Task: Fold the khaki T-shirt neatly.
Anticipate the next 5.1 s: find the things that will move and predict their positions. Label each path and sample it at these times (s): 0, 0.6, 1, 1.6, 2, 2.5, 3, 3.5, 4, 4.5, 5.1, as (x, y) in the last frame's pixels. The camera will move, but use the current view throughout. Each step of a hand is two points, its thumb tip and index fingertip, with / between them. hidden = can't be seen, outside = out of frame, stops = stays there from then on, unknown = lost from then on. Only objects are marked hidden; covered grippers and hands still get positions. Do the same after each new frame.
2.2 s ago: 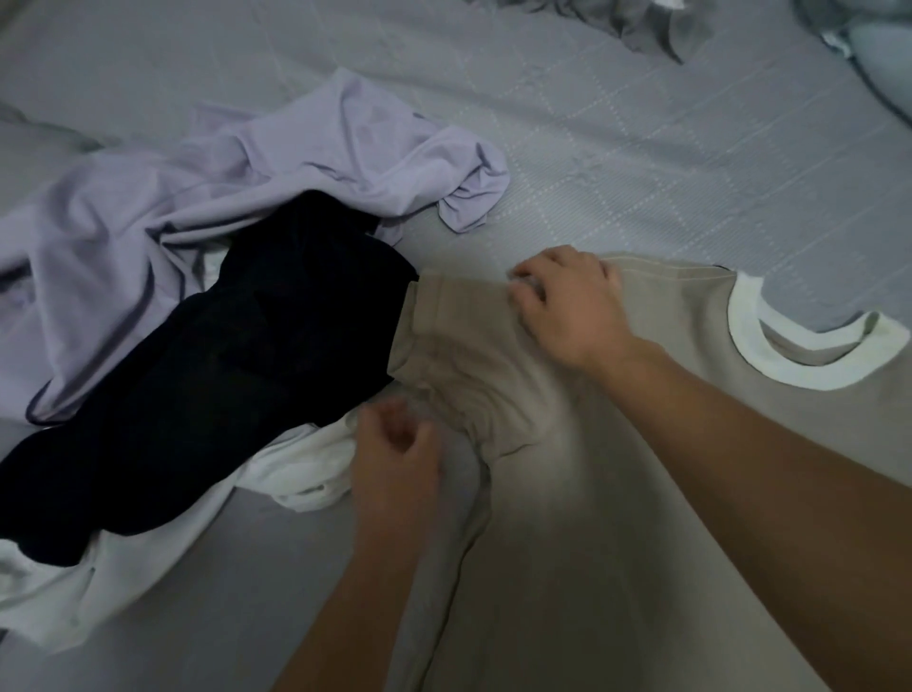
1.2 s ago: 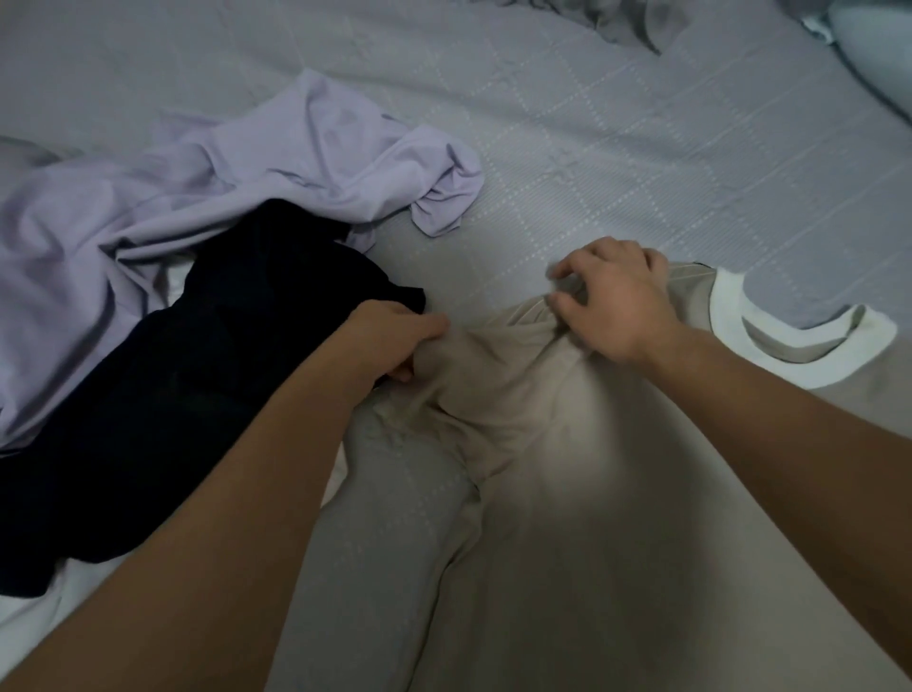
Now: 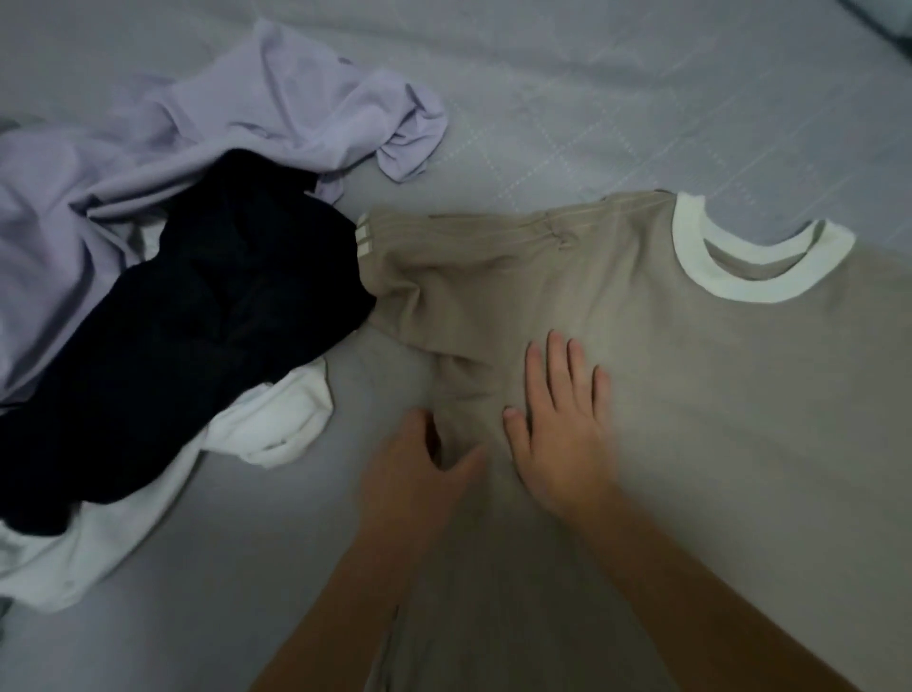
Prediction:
khaki T-shirt with white collar: (677, 521) (702, 582) (714, 579) (733, 610) (735, 610) (724, 615) (711, 640) (704, 659) (701, 641) (707, 585) (771, 591)
left hand: (490, 445)/(453, 432) (376, 576)/(383, 577) outside/(558, 661) outside outside outside outside outside outside outside outside
right hand: (513, 408)/(537, 352) (802, 619)/(854, 575) outside/(650, 612) outside outside outside outside outside outside outside outside

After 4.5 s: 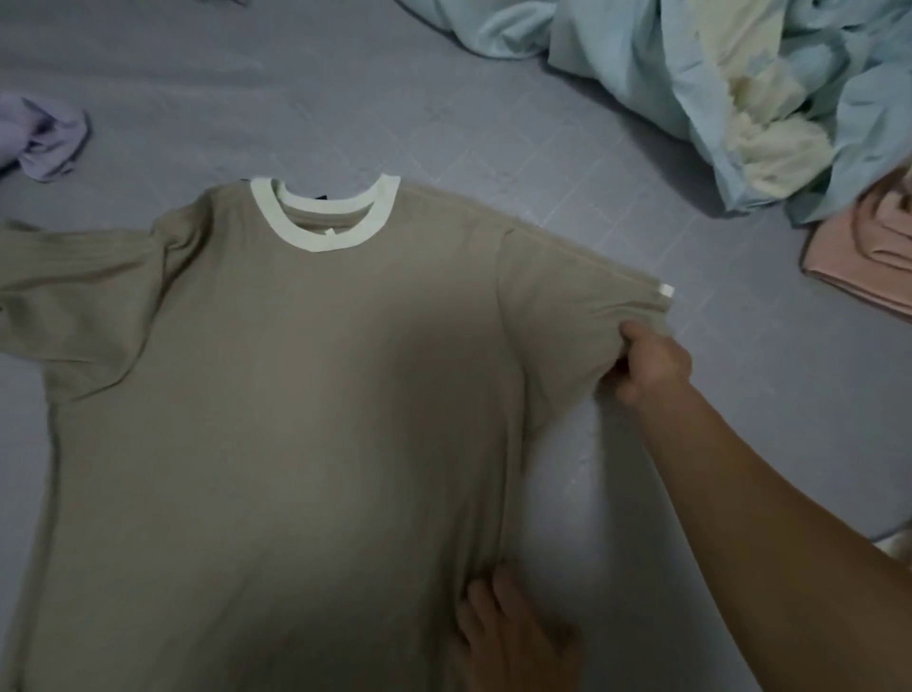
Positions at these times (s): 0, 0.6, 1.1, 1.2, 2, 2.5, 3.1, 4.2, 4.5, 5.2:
khaki T-shirt with white collar: (292, 449) (301, 432) (277, 457) (276, 462) (264, 479) (260, 465) (257, 471) (256, 484) (260, 478) (263, 489)
left hand: (607, 655)/(553, 610) (452, 646)/(455, 619) (445, 691)/(383, 645) outside/(388, 658) outside (346, 686)/(299, 661) outside outside outside (350, 677)/(338, 625)
right hand: (611, 327)/(620, 326) (580, 274)/(584, 262) (477, 361)/(472, 352) (475, 396)/(476, 386) (426, 471)/(444, 485) (391, 573)/(418, 552) (405, 623)/(414, 620) outside outside (462, 624)/(463, 603)

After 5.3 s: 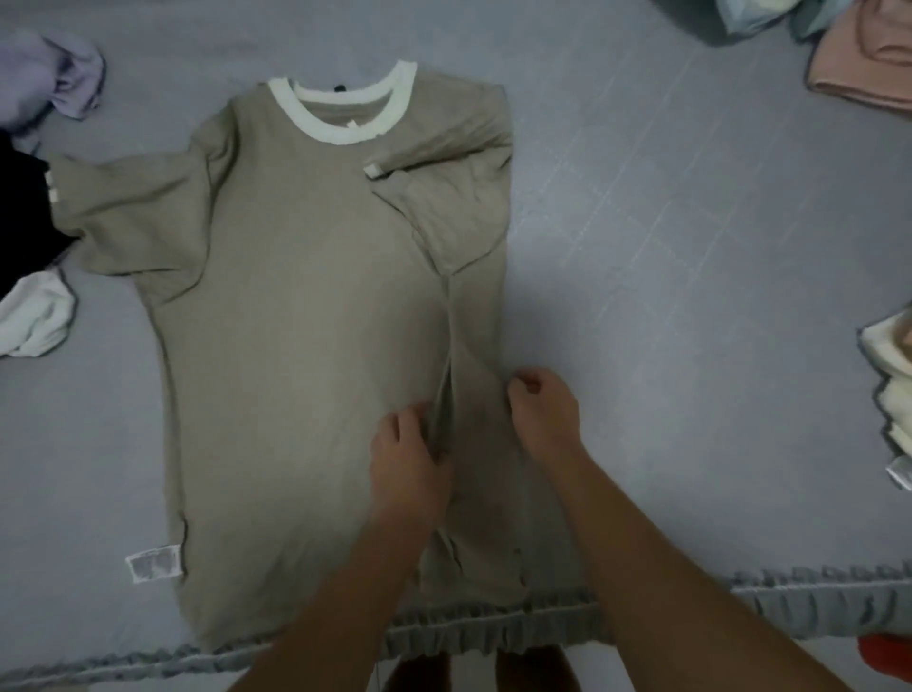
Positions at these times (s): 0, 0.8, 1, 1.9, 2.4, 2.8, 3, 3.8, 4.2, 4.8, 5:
khaki T-shirt with white collar: (339, 350) (334, 320) (332, 322) (346, 314) (260, 375) (216, 343) (290, 327) (354, 341) (367, 350) (346, 393) (346, 388)
left hand: (445, 461)/(423, 413) (476, 262)/(448, 208) (475, 243)/(434, 192) (183, 385)/(144, 389) (211, 463)/(208, 452) (190, 506)/(183, 479) (264, 508)/(246, 469) (272, 570)/(273, 556) (271, 593)/(272, 595) (226, 639)/(231, 619) (232, 684)/(256, 620)
right hand: (516, 382)/(516, 374) (427, 85)/(442, 79) (466, 90)/(471, 43) (252, 327)/(262, 281) (97, 250)/(115, 203) (89, 133)/(69, 128) (207, 106)/(198, 106) (438, 451)/(434, 403) (482, 557)/(493, 558) (505, 585)/(512, 556) (519, 576)/(482, 570)

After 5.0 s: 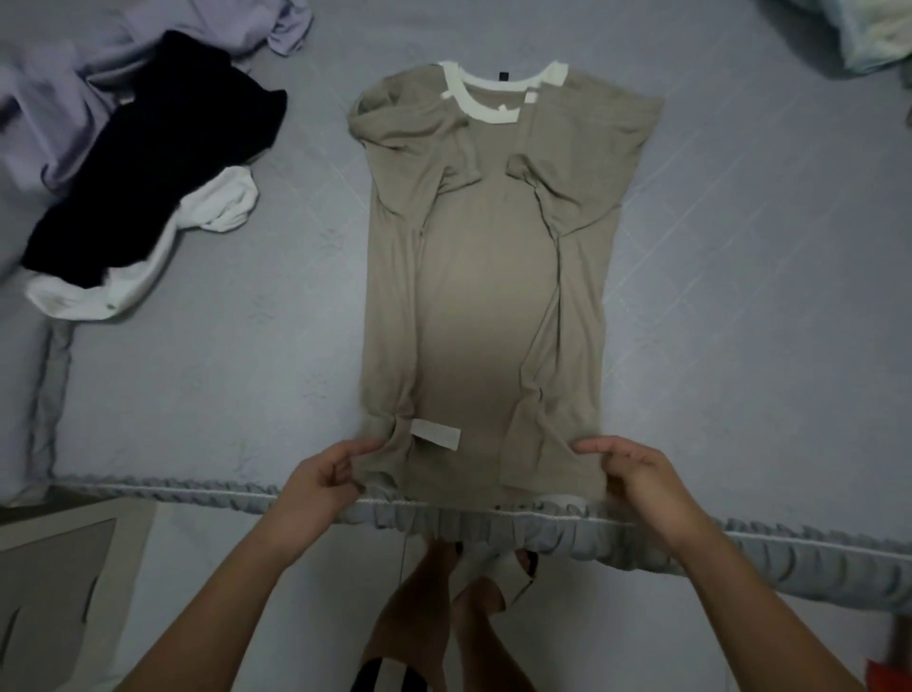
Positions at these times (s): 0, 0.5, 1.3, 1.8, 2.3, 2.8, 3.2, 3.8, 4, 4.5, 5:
khaki T-shirt with white collar: (487, 285) (487, 238) (498, 213) (497, 210) (496, 207) (497, 211) (497, 210) (489, 219) (490, 221) stops
left hand: (357, 498)/(384, 453) (363, 384)/(381, 369) (401, 225)/(398, 245) (426, 263)/(413, 260) (396, 216)/(400, 216) (405, 212)/(403, 218) (363, 200)/(355, 219) (361, 250)/(376, 256) (375, 237)/(378, 259) (378, 253)/(372, 240) (390, 98)/(366, 106)
right hand: (599, 467)/(572, 452) (586, 348)/(573, 340) (595, 255)/(596, 276) (580, 268)/(583, 246) (612, 250)/(612, 246) (605, 263)/(615, 278) (610, 252)/(609, 265) (591, 287)/(588, 301) (585, 272)/(582, 290) (601, 273)/(594, 285) (621, 116)/(619, 136)

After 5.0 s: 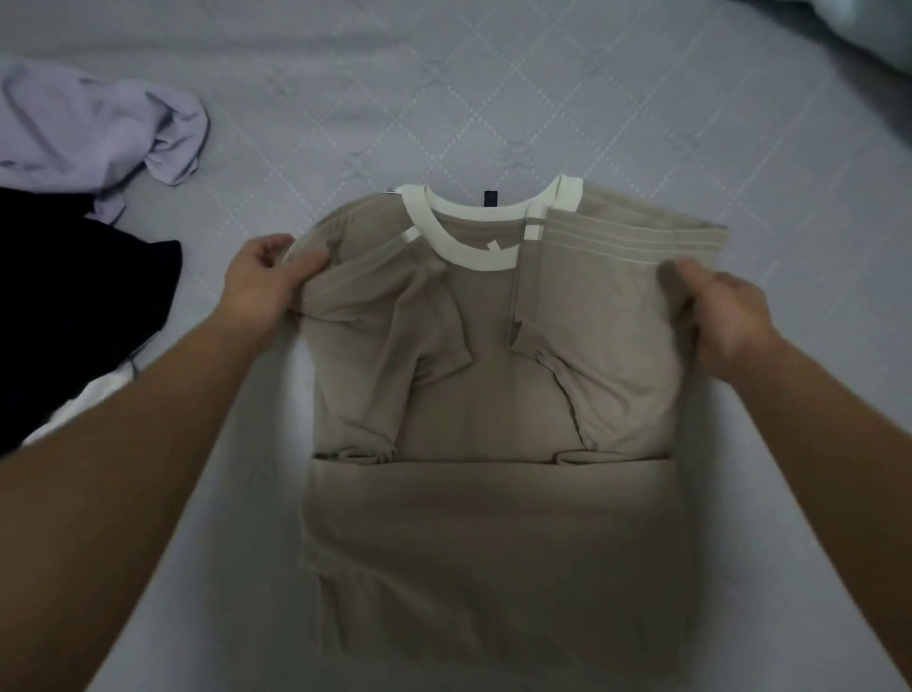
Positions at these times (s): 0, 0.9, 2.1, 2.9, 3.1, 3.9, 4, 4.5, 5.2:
khaki T-shirt with white collar: (496, 428) (491, 546) (498, 566) (494, 585) (479, 604) outside outside outside outside
left hand: (328, 252)/(296, 250) (306, 656)/(315, 602) (338, 551)/(345, 525) (334, 570)/(328, 541) (319, 679)/(326, 649) outside outside outside (379, 623)/(402, 666)
right hand: (669, 259)/(666, 284) (684, 673)/(672, 604) (660, 542)/(657, 541) (670, 604)/(754, 589) (627, 668)/(645, 672) outside outside outside outside

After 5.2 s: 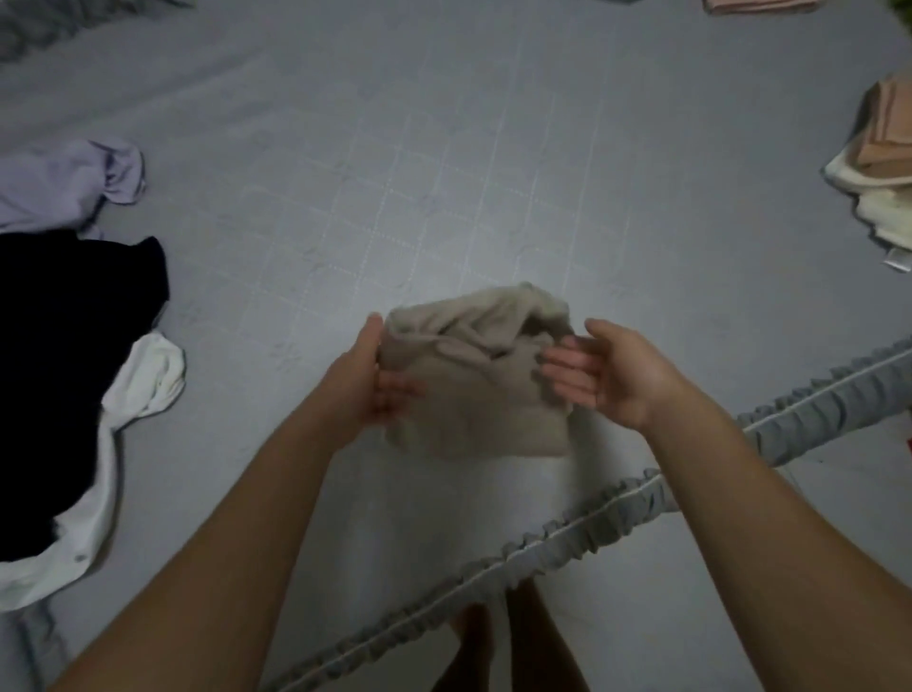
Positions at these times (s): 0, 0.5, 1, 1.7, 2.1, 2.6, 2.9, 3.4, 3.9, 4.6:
khaki T-shirt with white collar: (477, 378) (472, 371) (492, 357) (487, 365) (491, 359) (492, 362) (493, 360) (487, 355) (479, 361) (473, 361)
left hand: (388, 321)/(420, 367) (415, 365)/(408, 399) (538, 312)/(523, 297) (514, 367)/(502, 360) (525, 334)/(513, 329) (525, 310)/(517, 301) (539, 303)/(528, 295) (515, 337)/(506, 313) (466, 307)/(435, 321) (410, 308)/(396, 322)
right hand: (578, 330)/(562, 345) (516, 361)/(542, 333) (531, 325)/(533, 322) (506, 292)/(507, 295) (539, 324)/(530, 326) (560, 389)/(556, 399) (571, 386)/(571, 389) (521, 307)/(537, 310) (544, 307)/(544, 320) (521, 288)/(523, 290)

